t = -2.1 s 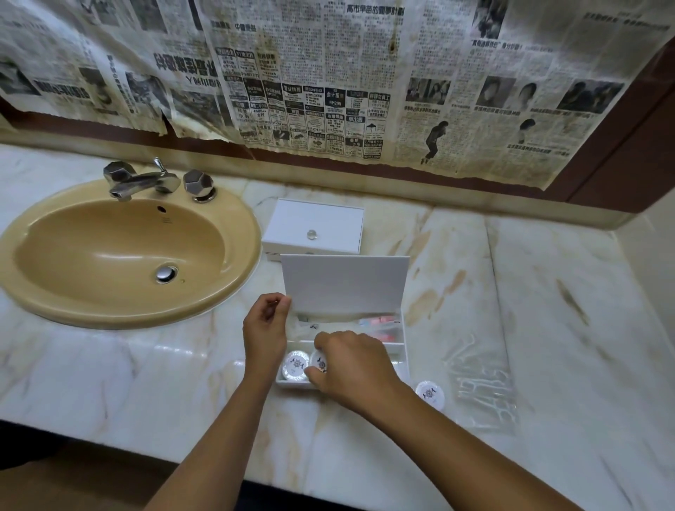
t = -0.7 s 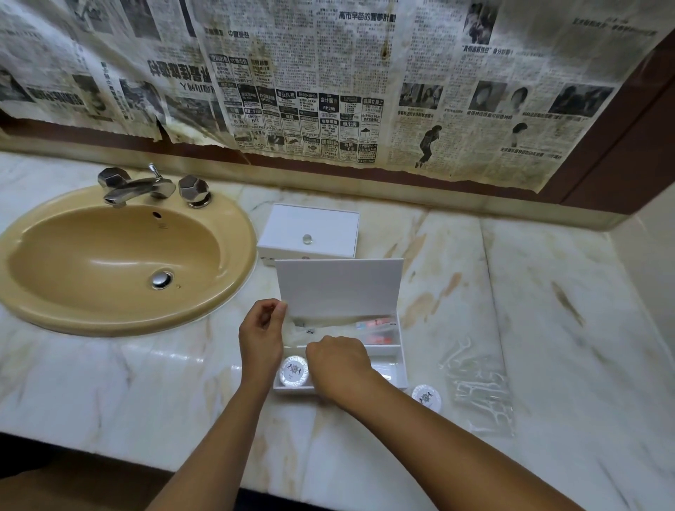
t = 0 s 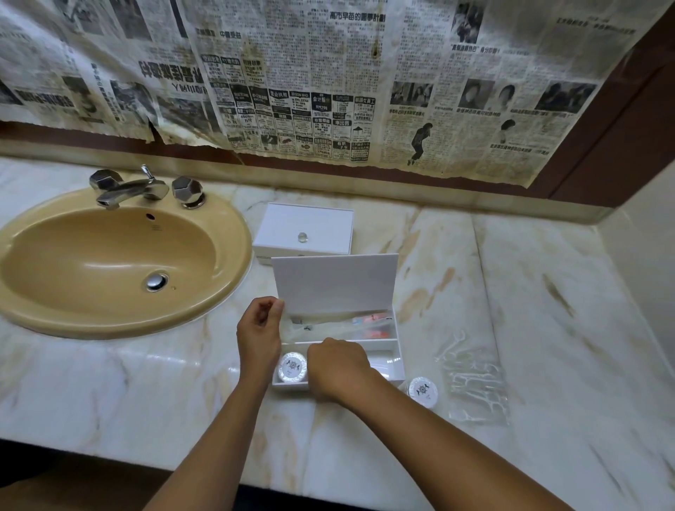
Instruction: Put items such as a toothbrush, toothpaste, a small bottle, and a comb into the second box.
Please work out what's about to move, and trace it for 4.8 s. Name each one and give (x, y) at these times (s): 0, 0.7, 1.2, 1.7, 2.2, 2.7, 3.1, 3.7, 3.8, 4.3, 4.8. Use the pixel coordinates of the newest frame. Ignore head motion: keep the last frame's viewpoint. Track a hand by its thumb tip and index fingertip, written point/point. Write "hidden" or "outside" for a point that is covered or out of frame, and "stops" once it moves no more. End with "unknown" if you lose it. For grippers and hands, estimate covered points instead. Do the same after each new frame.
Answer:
round wrapped soap: (423, 392) (422, 383) (421, 377) (321, 358) (322, 362) (323, 366) (324, 369) (324, 369) (324, 369) (324, 369) hidden
round wrapped soap: hidden hidden (417, 391) (417, 391) (417, 391) (417, 391) (414, 387) (410, 382) (412, 381) (344, 356) (313, 371)
right hand: (321, 366)/(314, 354) (408, 366)/(411, 339) (413, 384)/(413, 361) (303, 363)/(315, 339) (321, 359)/(316, 345) (322, 360)/(317, 354) (371, 339)/(366, 320) (407, 391)/(412, 366) (408, 390)/(411, 364) (329, 358)/(338, 341) (328, 362)/(324, 361)

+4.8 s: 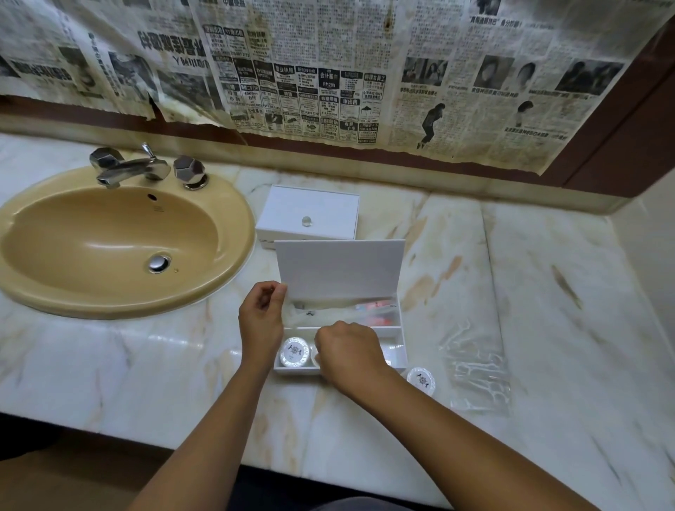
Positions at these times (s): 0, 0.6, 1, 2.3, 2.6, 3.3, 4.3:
round wrapped soap: (421, 381) (421, 381) hidden (420, 346) (358, 330) hidden (325, 354)
right hand: (330, 348)/(326, 346) (342, 351)/(328, 350) (337, 328)/(333, 310) (410, 353)/(413, 327) (340, 336)/(350, 312) (316, 340)/(326, 328) (331, 328)/(337, 319)

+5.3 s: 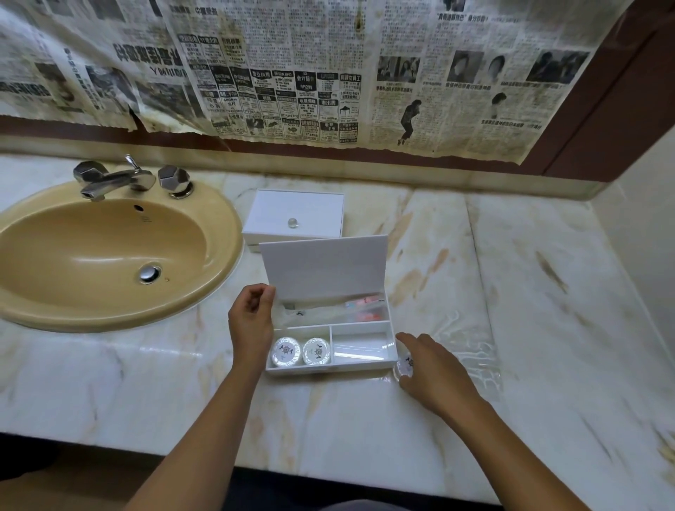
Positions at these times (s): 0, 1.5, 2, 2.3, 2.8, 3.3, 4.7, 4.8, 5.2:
round wrapped soap: (404, 359) (316, 351) (316, 350) (316, 350) (316, 350) (316, 350) hidden hidden hidden
round wrapped soap: hidden (401, 369) (401, 369) (399, 369) (403, 362) (328, 338) (315, 348) stops
pile of wrapped floss picks: (476, 358) (476, 358) (476, 358) (476, 358) (476, 358) (476, 358) (476, 358) (446, 339) (396, 349)
right hand: (401, 368)/(394, 332) (313, 341)/(318, 334) (403, 355)/(400, 319) (402, 371)/(391, 356) (399, 363)/(396, 344) (316, 348)/(322, 321) (447, 335)/(461, 316) (442, 337)/(453, 319) (399, 328)/(406, 315)

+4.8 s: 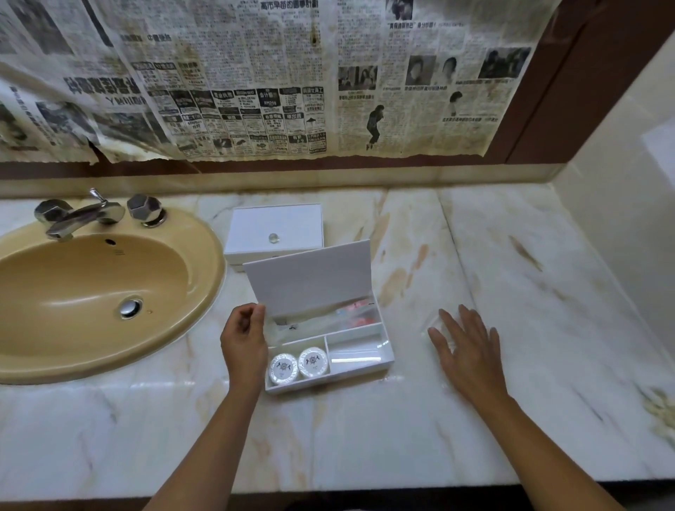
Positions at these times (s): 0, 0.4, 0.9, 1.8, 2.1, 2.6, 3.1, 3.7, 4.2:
pile of wrapped floss picks: (439, 335) (392, 352) (399, 357) (391, 355) stops
wrapped floss pick: hidden hidden hidden (398, 313) (379, 298) (346, 348) (350, 356) stops
right hand: (434, 331)/(442, 311) (392, 328)/(397, 314) (407, 322)/(394, 307) (423, 312)/(409, 311) (397, 301)/(390, 299) (354, 339)/(345, 336) (409, 313)/(401, 305) (416, 337)/(402, 323) (412, 327)/(401, 325)

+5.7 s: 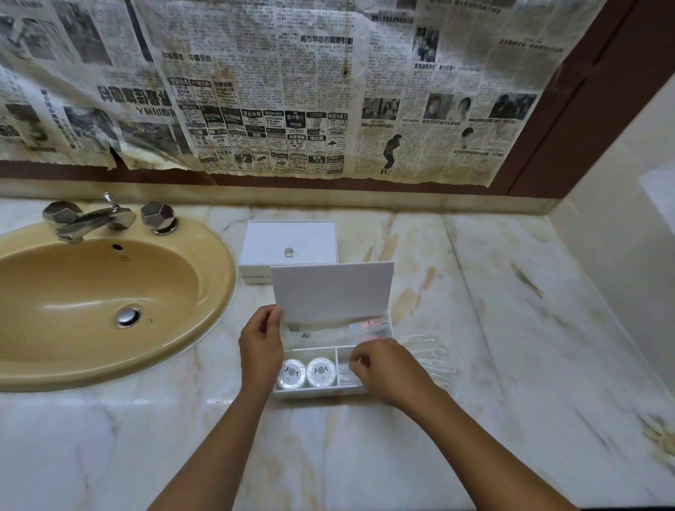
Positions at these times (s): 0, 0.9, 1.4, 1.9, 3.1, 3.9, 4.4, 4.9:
wrapped floss pick: (349, 369) (365, 372) (365, 372) hidden hidden hidden hidden hidden
wrapped floss pick: hidden (404, 341) (402, 323) (350, 367) (364, 370) (364, 370) hidden hidden
wrapped floss pick: hidden hidden hidden hidden hidden (403, 324) (354, 360) (348, 367)
right hand: (355, 358)/(350, 365) (420, 342)/(404, 328) (419, 325)/(410, 327) (370, 354)/(359, 361) (425, 337)/(413, 322) (418, 326)/(411, 323) (375, 349)/(365, 352) (363, 360)/(357, 361)

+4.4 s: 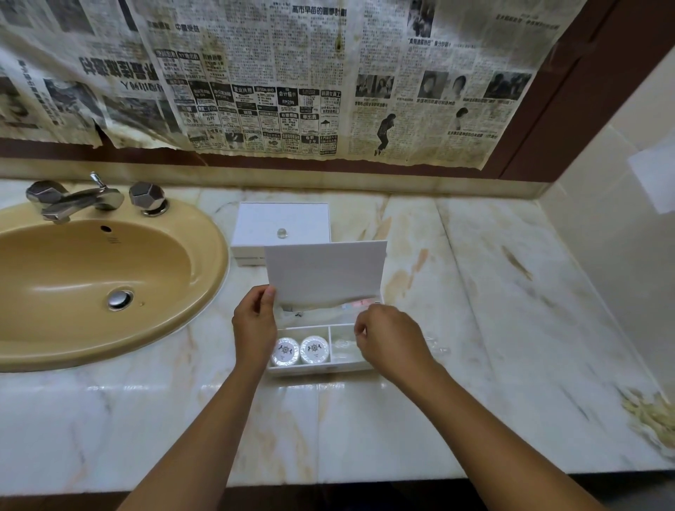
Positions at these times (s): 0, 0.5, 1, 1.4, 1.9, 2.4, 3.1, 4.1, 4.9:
wrapped floss pick: hidden hidden hidden hidden (404, 338) (401, 319) (343, 344) (357, 348) (357, 348)
right hand: (367, 327)/(357, 330) (355, 338)/(350, 339) (374, 307)/(365, 300) (419, 336)/(408, 318) (426, 342)/(412, 340) (416, 318)/(411, 319) (372, 347)/(362, 354) (402, 330)/(397, 329) (425, 383)/(416, 384)

